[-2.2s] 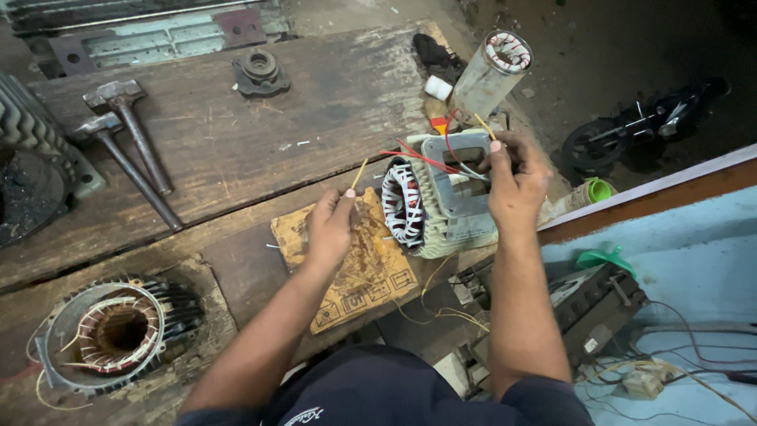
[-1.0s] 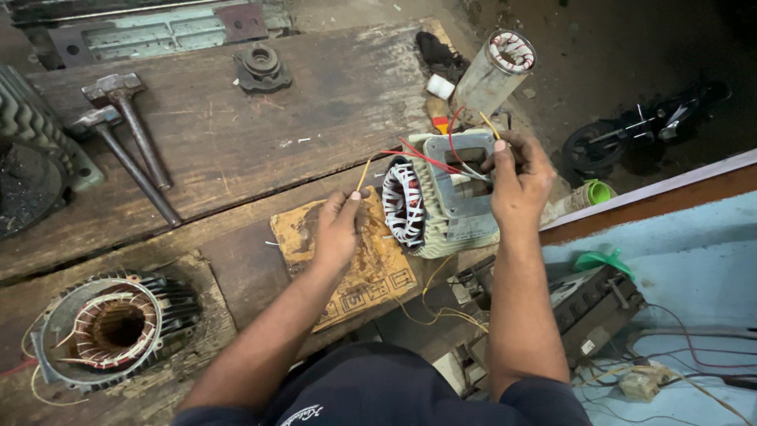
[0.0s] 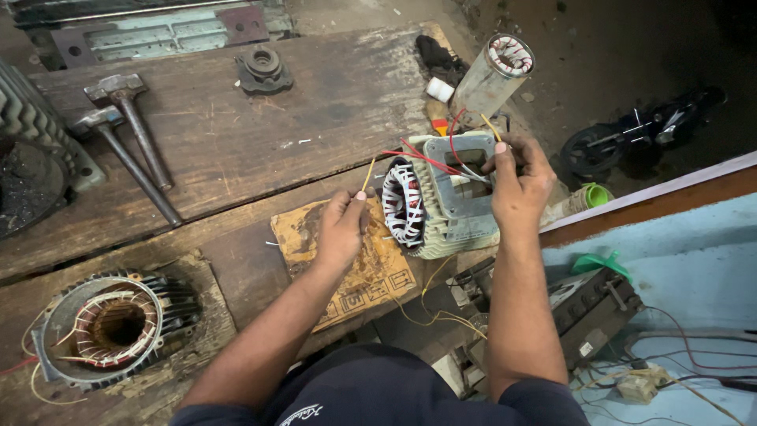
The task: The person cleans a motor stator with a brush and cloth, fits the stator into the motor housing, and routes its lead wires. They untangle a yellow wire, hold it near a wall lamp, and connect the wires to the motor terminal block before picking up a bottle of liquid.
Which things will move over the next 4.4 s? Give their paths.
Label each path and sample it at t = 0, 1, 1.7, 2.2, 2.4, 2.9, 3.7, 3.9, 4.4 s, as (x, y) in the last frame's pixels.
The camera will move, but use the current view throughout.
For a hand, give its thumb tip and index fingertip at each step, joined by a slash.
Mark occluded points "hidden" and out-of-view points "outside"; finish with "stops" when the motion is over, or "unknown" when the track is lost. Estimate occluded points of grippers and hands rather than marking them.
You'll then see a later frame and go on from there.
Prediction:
left hand: (362, 196)/(371, 196) (371, 197)/(380, 200) (372, 194)/(382, 198) (372, 195)/(382, 197) (373, 195)/(383, 197) (369, 194)/(379, 197) (377, 195)/(387, 197) stops
right hand: (501, 147)/(500, 140) (437, 158)/(437, 145) (438, 157)/(439, 145) (438, 158)/(439, 144) (441, 158)/(442, 145) stops

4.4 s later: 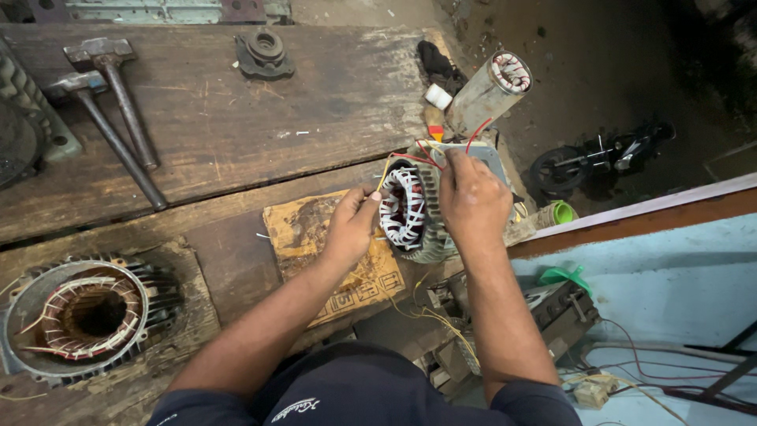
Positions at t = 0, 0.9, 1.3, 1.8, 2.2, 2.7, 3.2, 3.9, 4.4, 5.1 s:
yellow test wire with red plug: (427, 311) (429, 319) (426, 317) (417, 326) (417, 329) (423, 319) (419, 319) (419, 320) (418, 315) (420, 311)
left hand: (378, 195)/(385, 199) (379, 195)/(388, 197) (351, 194)/(356, 201) (360, 205)/(370, 205) (362, 208)/(371, 209) (367, 198)/(375, 200) (372, 196)/(382, 199) (376, 196)/(386, 198) (388, 203)/(400, 206) (415, 234)/(426, 231)
right hand: (450, 164)/(451, 154) (457, 163)/(458, 154) (458, 164)/(460, 154) (425, 181)/(428, 169) (428, 185)/(432, 173) (461, 172)/(462, 165) (466, 173)/(468, 165) (465, 173)/(468, 165) (492, 172)/(493, 165) (530, 200)/(532, 193)

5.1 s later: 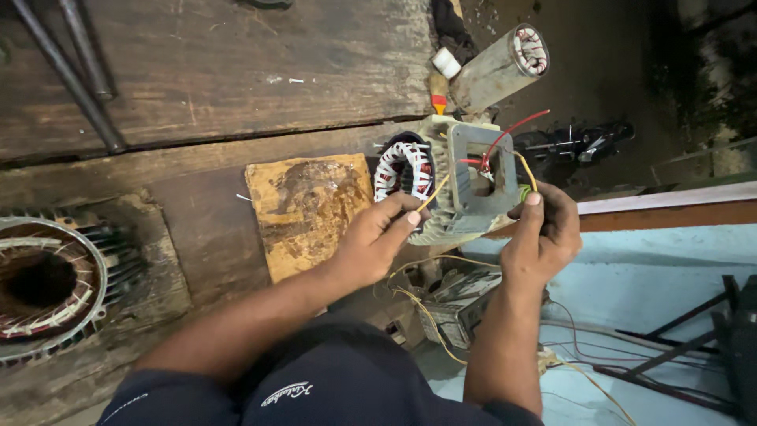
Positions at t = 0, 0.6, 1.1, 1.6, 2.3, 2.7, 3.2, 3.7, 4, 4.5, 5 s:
left hand: (415, 216)/(425, 213) (429, 220)/(430, 208) (429, 221)/(429, 212) (428, 222)/(428, 213) (430, 220)/(429, 210) (431, 220)/(429, 212) (430, 220)/(427, 213) (424, 216)/(424, 209) stops
right hand: (536, 195)/(538, 187) (523, 198)/(526, 189) (519, 191)/(521, 181) (518, 190)/(521, 181) (517, 185)/(520, 177) (518, 187)/(520, 178) (516, 186)/(521, 178) (564, 162)/(566, 155) (554, 156)/(555, 150) (548, 157)/(548, 151) (539, 153)/(537, 149)

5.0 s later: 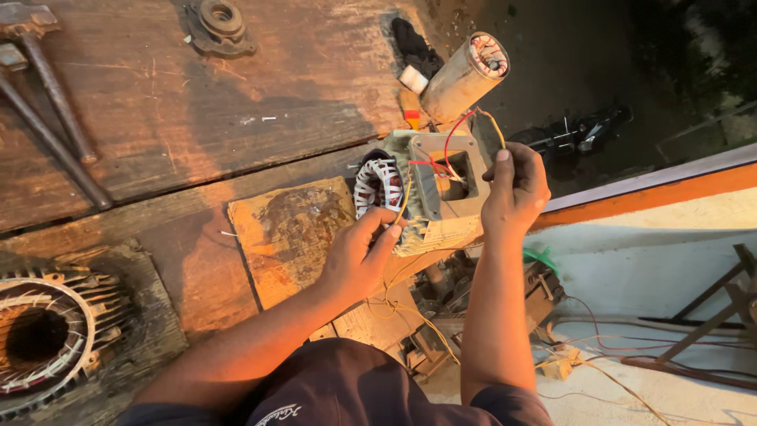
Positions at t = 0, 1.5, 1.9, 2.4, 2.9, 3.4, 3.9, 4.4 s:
yellow test wire with red plug: (409, 309) (424, 322) (428, 309) (431, 314) (422, 323) stops
left hand: (396, 229)/(399, 223) (366, 216)/(369, 213) (365, 216)/(369, 212) (364, 213)/(369, 209) (360, 208)/(362, 202) (343, 182)/(335, 189) (332, 159)/(335, 158) (329, 161)/(334, 161)
right hand: (505, 152)/(503, 149) (496, 238)/(496, 224) (503, 226)/(502, 213) (500, 224)/(499, 210) (494, 222)/(495, 209) stops

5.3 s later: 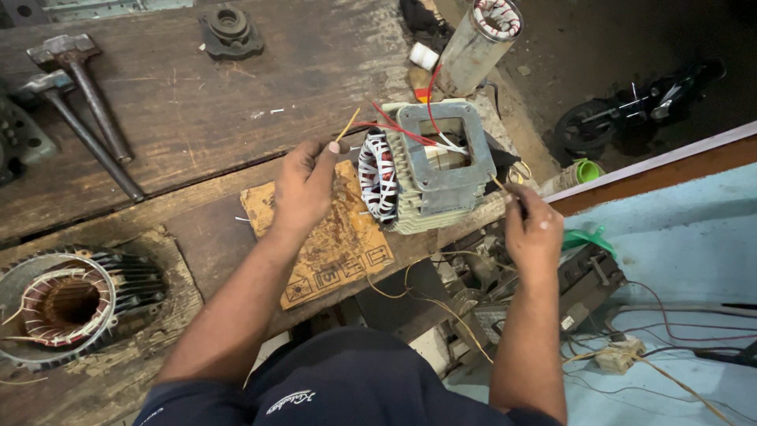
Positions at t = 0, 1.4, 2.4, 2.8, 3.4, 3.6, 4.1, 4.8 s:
yellow test wire with red plug: (431, 301) (438, 288) (435, 295) (440, 288) (437, 296) stops
left hand: (334, 148)/(343, 151) (384, 111)/(382, 108) (381, 110)/(380, 112) (367, 100)/(369, 103) (379, 104)/(379, 104) (378, 106)/(379, 100) (378, 104)/(380, 100) (366, 103)/(370, 101)

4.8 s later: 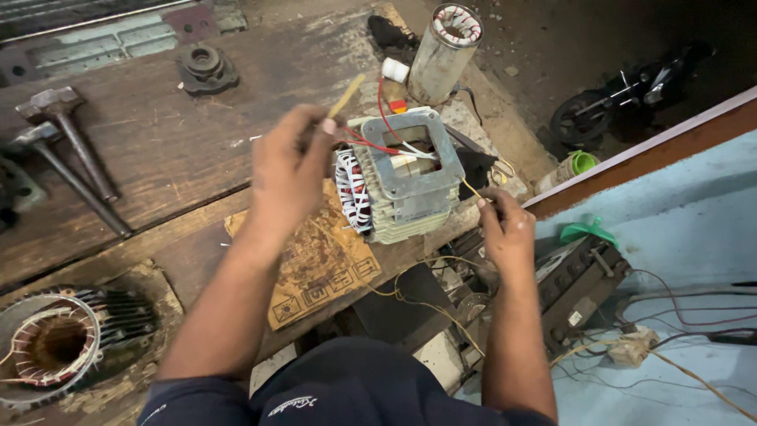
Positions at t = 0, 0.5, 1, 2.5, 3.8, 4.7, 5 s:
yellow test wire with red plug: (426, 304) (426, 306) (430, 308) (692, 390) outside outside outside
left hand: (327, 124)/(332, 122) (347, 207)/(349, 204) (344, 214)/(344, 208) (565, 229)/(577, 238) outside outside outside

